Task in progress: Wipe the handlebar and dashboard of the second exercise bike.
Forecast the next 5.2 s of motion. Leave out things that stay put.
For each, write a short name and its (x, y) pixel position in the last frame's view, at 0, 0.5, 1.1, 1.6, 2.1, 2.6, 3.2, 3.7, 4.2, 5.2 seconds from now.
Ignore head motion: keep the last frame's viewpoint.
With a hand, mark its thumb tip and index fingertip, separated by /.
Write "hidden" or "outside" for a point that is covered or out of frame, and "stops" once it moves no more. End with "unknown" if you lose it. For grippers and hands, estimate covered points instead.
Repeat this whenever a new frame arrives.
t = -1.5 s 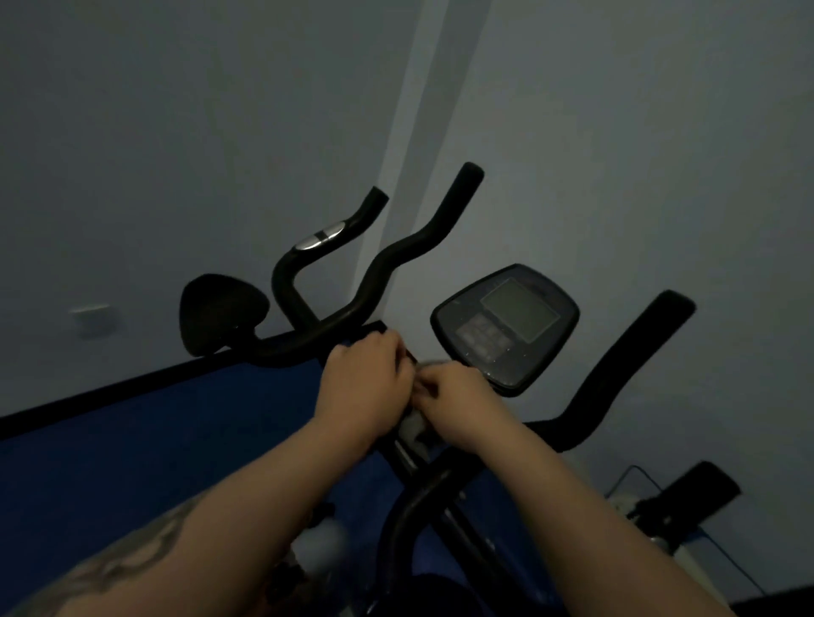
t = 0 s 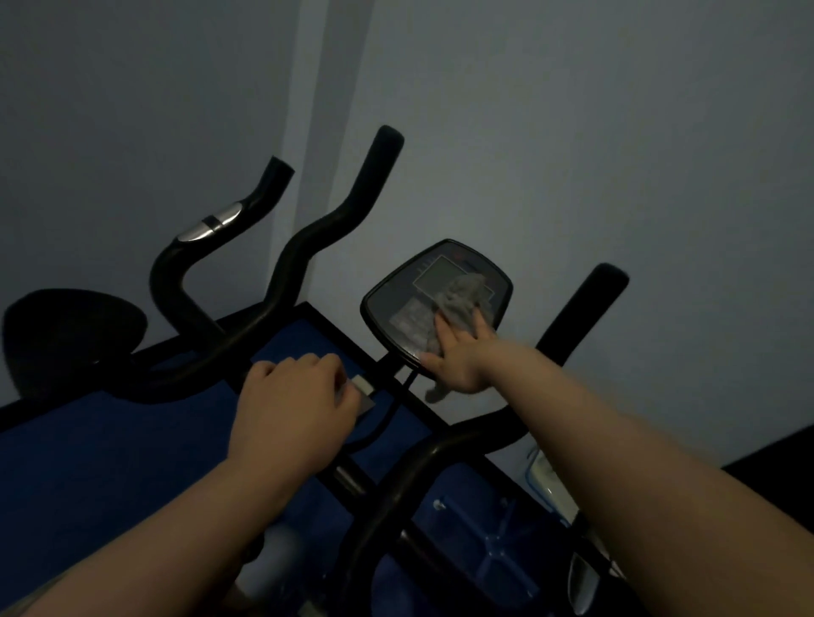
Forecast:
gray cleaning rag: (460, 305) (434, 324) (449, 313) (414, 324) (414, 322) (398, 308) (434, 319) (418, 314) (436, 310) (378, 316)
left hand: (349, 373)/(344, 381) (349, 372)/(342, 381) (350, 371)/(346, 382) (347, 370)/(341, 381) (348, 370)/(342, 381) (346, 368)/(341, 380) (348, 367)/(344, 376) (348, 368)/(344, 376) (346, 367)/(341, 379) (322, 355)/(335, 361)
right hand: (419, 355)/(440, 310) (392, 369)/(408, 327) (461, 306)/(465, 242) (403, 338)/(429, 288) (405, 333)/(424, 283) (399, 305)/(419, 261) (473, 244)/(476, 272) (451, 304)/(469, 262) (415, 315)/(448, 274) (385, 331)/(377, 292)

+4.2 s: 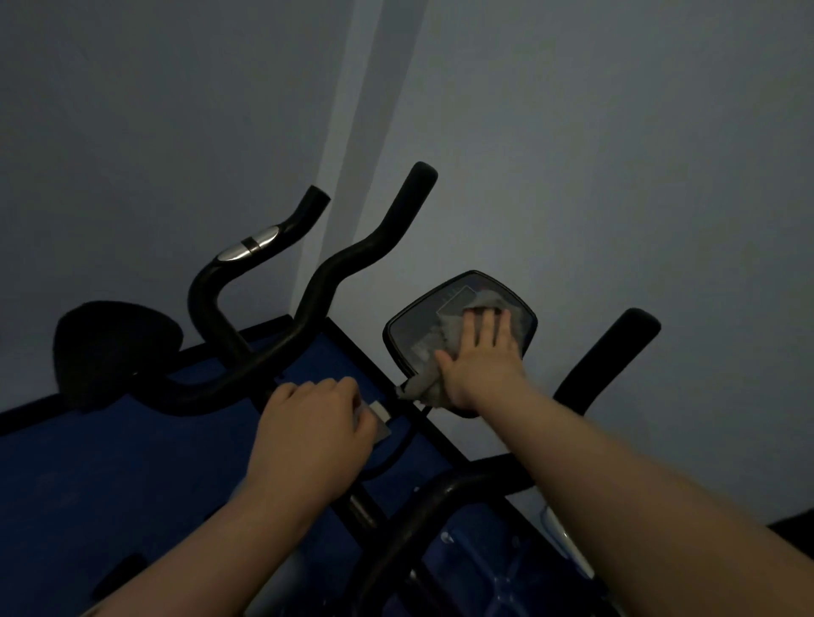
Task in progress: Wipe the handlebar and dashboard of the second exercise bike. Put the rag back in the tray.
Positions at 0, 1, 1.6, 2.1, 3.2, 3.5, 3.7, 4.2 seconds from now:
gray cleaning rag: (458, 341) (400, 343) (304, 427) outside outside outside outside (653, 574)
left hand: (366, 395)/(359, 406) (344, 382)/(356, 388) (220, 473)/(254, 451) outside/(432, 587) outside outside (641, 606)/(637, 603) (632, 571)/(628, 568)
right hand: (436, 345)/(472, 305) (406, 359)/(401, 320) (293, 466)/(285, 410) outside outside outside outside/(702, 609) (664, 582)/(652, 576)

